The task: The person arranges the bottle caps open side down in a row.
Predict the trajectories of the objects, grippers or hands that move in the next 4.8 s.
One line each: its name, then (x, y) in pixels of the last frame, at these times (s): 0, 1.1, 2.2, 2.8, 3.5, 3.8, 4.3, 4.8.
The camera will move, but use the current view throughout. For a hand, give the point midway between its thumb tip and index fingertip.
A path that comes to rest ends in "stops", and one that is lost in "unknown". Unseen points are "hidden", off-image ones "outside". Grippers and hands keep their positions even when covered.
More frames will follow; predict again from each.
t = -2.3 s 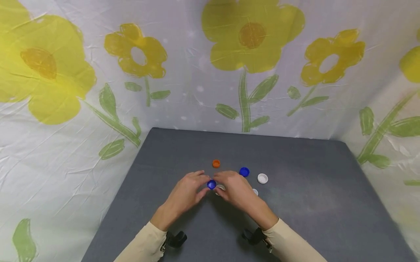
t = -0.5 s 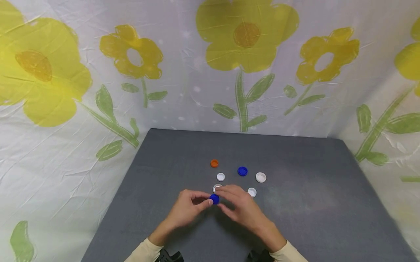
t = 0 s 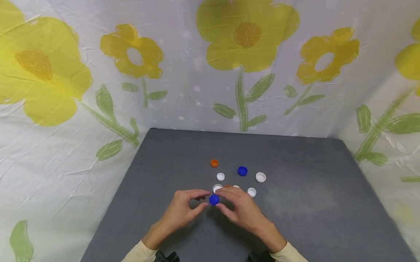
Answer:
small blue bottle cap: (214, 199) (201, 221) stops
left hand: (206, 199) (196, 221) (196, 216) (199, 195) (208, 185) (210, 187) stops
right hand: (211, 200) (199, 220) (203, 217) (213, 191) (219, 187) (220, 191) stops

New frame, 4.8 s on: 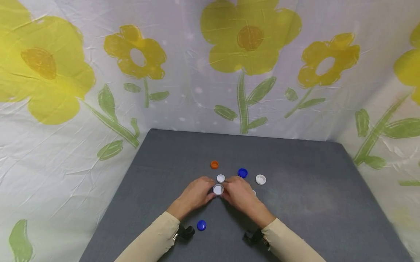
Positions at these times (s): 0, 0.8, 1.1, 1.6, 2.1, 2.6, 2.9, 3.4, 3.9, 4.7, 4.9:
large white bottle cap: (218, 189) (221, 195) (221, 200) (223, 200) (221, 197) (221, 199) (223, 200) (227, 202) (222, 216) (219, 227) (219, 228)
left hand: (212, 191) (215, 196) (214, 199) (216, 200) (215, 197) (215, 201) (217, 200) (221, 202) (216, 216) (211, 227) (210, 228)
right hand: (219, 192) (220, 196) (219, 199) (220, 200) (222, 196) (221, 199) (221, 199) (225, 203) (221, 216) (218, 226) (218, 227)

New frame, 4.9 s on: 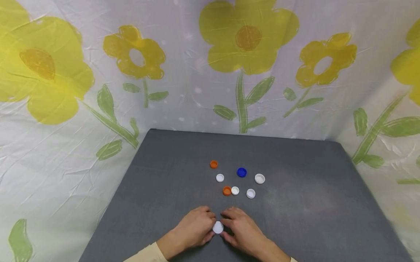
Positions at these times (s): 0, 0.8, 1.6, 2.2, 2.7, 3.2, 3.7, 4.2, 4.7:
left hand: (210, 227) (215, 200) (218, 192) (219, 193) (220, 191) (220, 190) (222, 194) stops
right hand: (217, 226) (228, 198) (227, 187) (226, 191) (225, 189) (226, 188) (226, 193) stops

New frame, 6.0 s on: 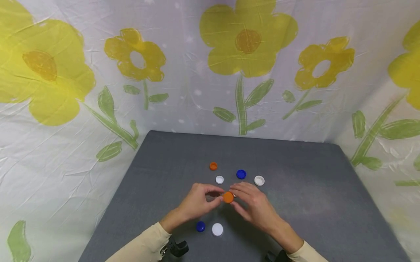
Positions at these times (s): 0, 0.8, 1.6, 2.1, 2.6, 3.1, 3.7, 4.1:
orange bottle cap: (228, 197) (235, 215) (235, 229) stops
left hand: (221, 196) (228, 214) (227, 230) (228, 230) (225, 218) (222, 195) (227, 190) (227, 192)
right hand: (226, 197) (232, 214) (232, 229) (234, 231) (238, 217) (239, 199) (236, 192) (236, 190)

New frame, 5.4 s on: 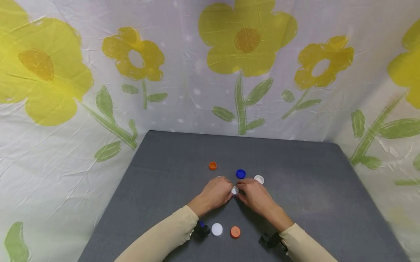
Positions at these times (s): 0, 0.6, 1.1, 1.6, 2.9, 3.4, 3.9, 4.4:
white bottle cap with printed top: (235, 190) (235, 191) (235, 195) (236, 199) (234, 200) (246, 203) (253, 223) (254, 232)
left hand: (227, 192) (228, 192) (229, 195) (230, 198) (230, 203) (240, 203) (245, 224) (245, 233)
right hand: (233, 190) (233, 191) (233, 195) (233, 200) (231, 200) (243, 203) (249, 223) (250, 233)

